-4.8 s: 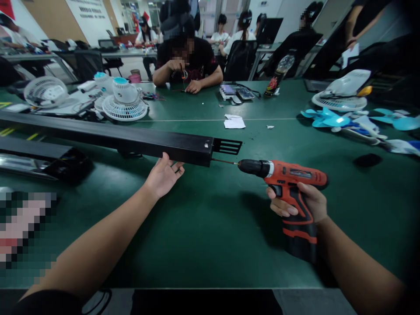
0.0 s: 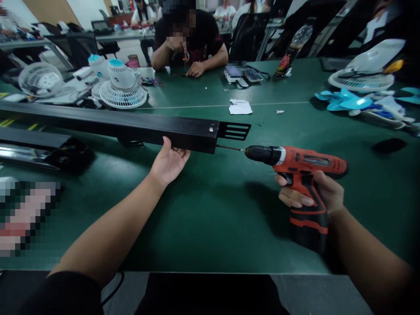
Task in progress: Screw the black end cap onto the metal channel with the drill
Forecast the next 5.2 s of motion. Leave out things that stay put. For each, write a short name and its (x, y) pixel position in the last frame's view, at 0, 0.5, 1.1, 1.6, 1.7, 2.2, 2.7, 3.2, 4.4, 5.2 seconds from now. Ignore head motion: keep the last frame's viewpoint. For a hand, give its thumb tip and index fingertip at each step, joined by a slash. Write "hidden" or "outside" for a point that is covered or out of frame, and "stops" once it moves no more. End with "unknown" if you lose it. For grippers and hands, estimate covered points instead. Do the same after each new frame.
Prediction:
right hand: (314, 172)/(286, 173) (317, 172)/(286, 165) (307, 174)/(289, 178) (304, 174)/(287, 180) (304, 174)/(287, 179) (302, 173)/(285, 175) (302, 173)/(285, 178) (304, 172)/(284, 178) (310, 179)/(288, 186) (326, 180)/(298, 177)

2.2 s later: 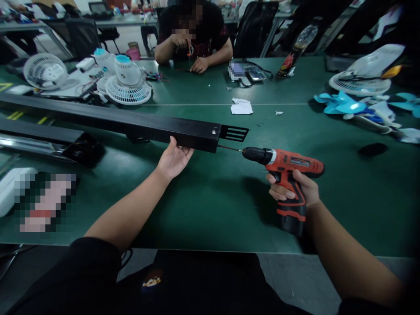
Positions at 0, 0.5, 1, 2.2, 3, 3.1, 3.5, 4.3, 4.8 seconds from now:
right hand: (291, 172)/(277, 173) (291, 172)/(277, 176) (292, 171)/(275, 176) (296, 177)/(278, 182) (307, 179)/(287, 175) (305, 178)/(283, 175) (311, 179)/(284, 168) (297, 181)/(280, 186) (297, 182)/(278, 186)

